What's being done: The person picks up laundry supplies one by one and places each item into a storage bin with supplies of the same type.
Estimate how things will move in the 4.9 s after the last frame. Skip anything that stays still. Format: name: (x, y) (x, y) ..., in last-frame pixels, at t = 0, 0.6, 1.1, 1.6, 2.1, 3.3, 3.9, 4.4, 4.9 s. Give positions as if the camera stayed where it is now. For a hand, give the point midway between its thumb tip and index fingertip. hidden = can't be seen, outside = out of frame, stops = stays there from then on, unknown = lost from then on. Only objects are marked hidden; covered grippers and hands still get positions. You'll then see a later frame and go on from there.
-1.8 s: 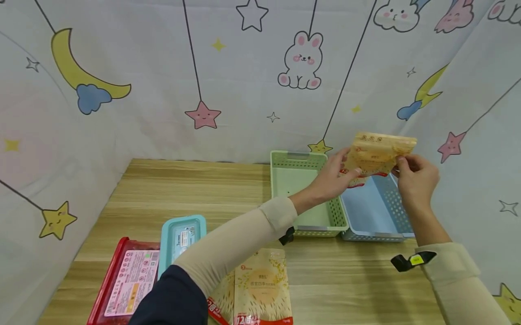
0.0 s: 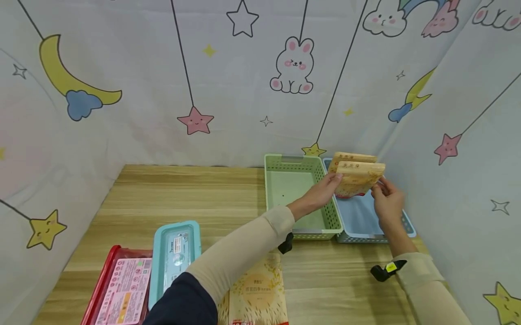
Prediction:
left hand: (335, 173) (333, 176) (333, 176) (333, 177) (330, 176) (323, 170) (312, 171) (306, 174) (300, 175)
right hand: (370, 179) (369, 180) (369, 182) (371, 184) (377, 183) (386, 174) (378, 167) (364, 164) (347, 167)

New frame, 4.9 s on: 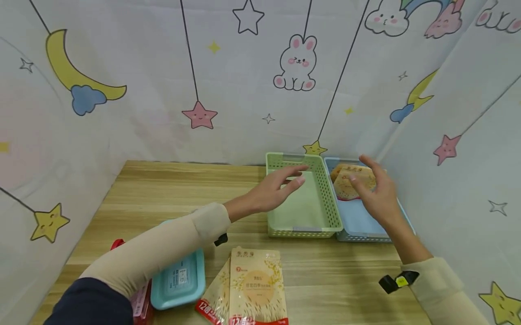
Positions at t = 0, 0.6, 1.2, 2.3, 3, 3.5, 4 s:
left hand: (301, 172) (294, 183) (286, 205) (259, 238) (249, 249) (243, 251) (239, 249)
right hand: (348, 166) (323, 180) (307, 193) (284, 220) (272, 246) (271, 252) (273, 255)

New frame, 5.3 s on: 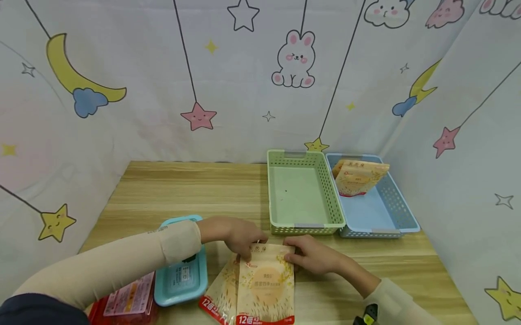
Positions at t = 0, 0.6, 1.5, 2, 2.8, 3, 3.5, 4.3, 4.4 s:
yellow laundry pouch with red bottom: (266, 283) (266, 274) (266, 259) (274, 240) (296, 207) (297, 202) (301, 190) (323, 174) (325, 173)
left hand: (251, 255) (251, 246) (258, 237) (262, 217) (268, 191) (271, 188) (280, 174) (292, 162) (295, 161)
right hand: (278, 256) (281, 247) (288, 244) (298, 230) (320, 198) (321, 198) (325, 189) (343, 170) (346, 168)

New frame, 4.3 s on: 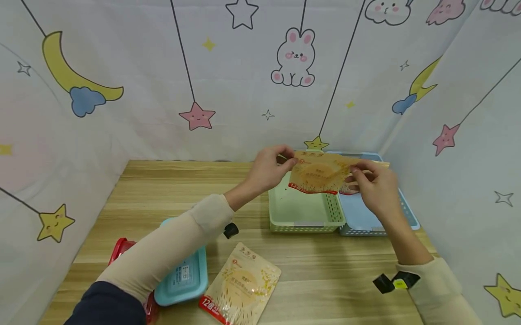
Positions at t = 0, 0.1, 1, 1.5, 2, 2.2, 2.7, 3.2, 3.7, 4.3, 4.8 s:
yellow laundry pouch with red bottom: (323, 172) (325, 172) (341, 173) (352, 173) (364, 172) (365, 172) (371, 171) (375, 179) (371, 187) (367, 190) (366, 190)
left hand: (292, 160) (295, 160) (310, 159) (325, 160) (336, 163) (337, 165) (340, 165) (349, 177) (346, 182) (343, 185) (342, 185)
right hand: (343, 168) (346, 166) (360, 162) (375, 161) (387, 161) (390, 161) (395, 165) (397, 171) (390, 179) (383, 182) (382, 182)

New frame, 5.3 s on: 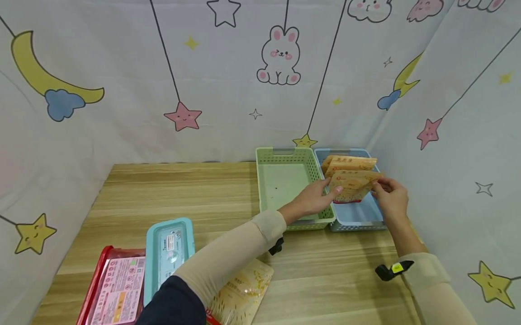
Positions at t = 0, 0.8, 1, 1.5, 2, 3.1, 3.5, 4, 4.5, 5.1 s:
left hand: (330, 182) (325, 180) (321, 180) (312, 175) (309, 167) (289, 175) (282, 189) (271, 203) (252, 223) (253, 235)
right hand: (368, 180) (373, 176) (374, 175) (372, 172) (367, 170) (330, 176) (318, 185) (299, 200) (280, 215) (265, 237)

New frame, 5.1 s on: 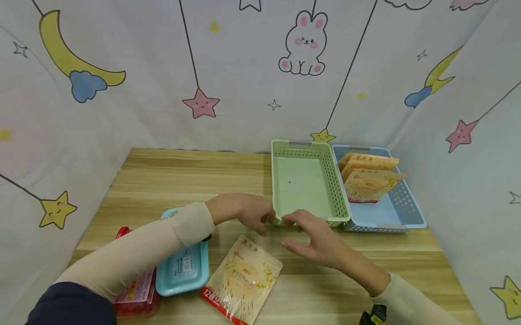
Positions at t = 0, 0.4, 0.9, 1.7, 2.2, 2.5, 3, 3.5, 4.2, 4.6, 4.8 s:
yellow laundry pouch with red bottom: (243, 280) (243, 280) (243, 280) (243, 282) (245, 279) (251, 273) (265, 260) (267, 259) (274, 247) (278, 242) (279, 236)
left hand: (264, 228) (256, 234) (248, 240) (241, 244) (241, 245) (243, 243) (249, 236) (251, 235) (261, 232) (266, 225) (266, 218)
right hand: (276, 231) (270, 244) (266, 249) (268, 262) (269, 255) (271, 245) (279, 232) (282, 233) (294, 229) (297, 223) (298, 220)

